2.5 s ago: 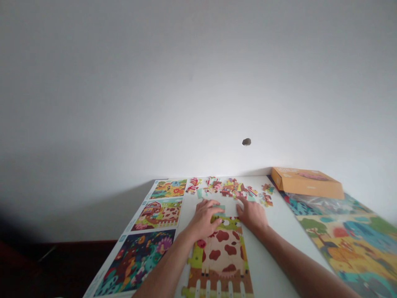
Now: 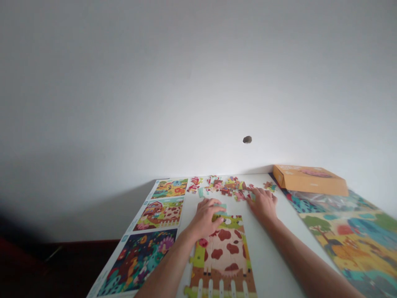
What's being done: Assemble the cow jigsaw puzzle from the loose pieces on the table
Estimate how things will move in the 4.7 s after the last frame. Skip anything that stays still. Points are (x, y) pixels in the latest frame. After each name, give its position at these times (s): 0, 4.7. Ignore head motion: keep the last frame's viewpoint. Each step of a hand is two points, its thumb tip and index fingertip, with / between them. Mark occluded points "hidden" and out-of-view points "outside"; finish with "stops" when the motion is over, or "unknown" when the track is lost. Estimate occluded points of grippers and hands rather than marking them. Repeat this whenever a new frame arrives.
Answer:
right hand: (250, 197)/(251, 191) (253, 232)/(247, 230)

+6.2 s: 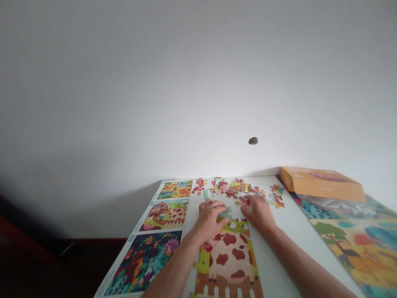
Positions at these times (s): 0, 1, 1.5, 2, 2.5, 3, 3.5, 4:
pink and green puzzle piece: (242, 201) (230, 210) (238, 204) (231, 205) (231, 205) (235, 201) (240, 201) (240, 201)
left hand: (227, 219)/(229, 212) (225, 211)/(230, 202) (225, 215)/(232, 203) (224, 212)/(228, 196) (223, 211)/(226, 198) (223, 212)/(226, 196) (224, 218)/(230, 211) (219, 216)/(230, 208)
right hand: (244, 207)/(244, 198) (238, 209)/(235, 202) (246, 203)/(243, 199) (238, 205)/(238, 202) (238, 207)/(236, 199) (243, 204)/(241, 198) (248, 204)/(246, 199) (247, 205)/(245, 199)

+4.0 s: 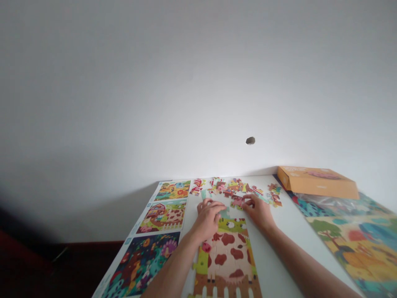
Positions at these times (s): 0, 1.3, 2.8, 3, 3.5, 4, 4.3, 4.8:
pink and green puzzle piece: (238, 201) (228, 205) (238, 201) (238, 201) (238, 202) (234, 206) (235, 205) (237, 203)
left hand: (217, 216)/(228, 208) (223, 213)/(225, 197) (217, 210)/(216, 204) (218, 211)/(218, 205) (225, 219)/(227, 213) stops
right hand: (245, 204)/(243, 198) (236, 213)/(233, 199) (241, 206)/(244, 199) (242, 206)/(244, 198) (242, 207)/(243, 199) (240, 213)/(240, 202) (240, 212)/(240, 202) (242, 208)/(243, 199)

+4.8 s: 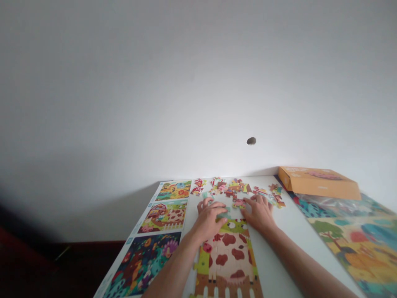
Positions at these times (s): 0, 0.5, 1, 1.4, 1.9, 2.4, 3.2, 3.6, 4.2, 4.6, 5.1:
pale teal puzzle piece: hidden hidden hidden hidden hidden hidden hidden (262, 199) (254, 196) (236, 206) (232, 207)
left hand: (226, 218)/(229, 213) (226, 218)/(229, 213) (226, 218)/(229, 213) (226, 218)/(228, 214) (226, 218)/(228, 214) (226, 218)/(229, 214) (226, 218)/(228, 213) (226, 218)/(229, 214) (225, 219)/(229, 214) (227, 218)/(226, 197) (226, 214)/(227, 199)
right hand: (243, 208)/(244, 199) (243, 207)/(243, 200) (245, 203)/(244, 199) (246, 205)/(246, 202) (247, 206)/(246, 202) (246, 206)/(246, 203) (249, 203)/(248, 198) (259, 200)/(262, 196) (251, 198)/(255, 189) (237, 216)/(235, 199) (235, 217)/(232, 198)

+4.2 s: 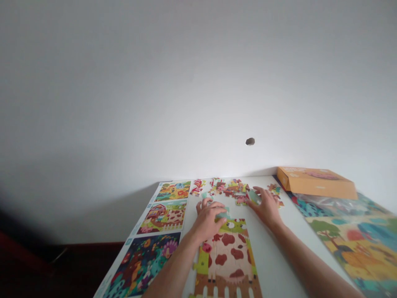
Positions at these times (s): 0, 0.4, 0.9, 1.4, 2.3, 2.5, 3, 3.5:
pale teal puzzle piece: (253, 196) (235, 206) (231, 207) (231, 205) (231, 205) (231, 205) (233, 208) (234, 209)
left hand: (225, 219)/(228, 214) (226, 218)/(226, 197) (226, 214)/(226, 199) (225, 214)/(225, 198) (222, 208)/(224, 206) (221, 208)/(224, 205) (223, 217)/(228, 211) (223, 217)/(227, 210)
right hand: (250, 199)/(254, 189) (236, 216)/(234, 199) (234, 217)/(231, 198) (234, 216)/(231, 198) (235, 216)/(232, 199) (236, 214)/(233, 198) (240, 215)/(235, 210) (242, 210)/(237, 209)

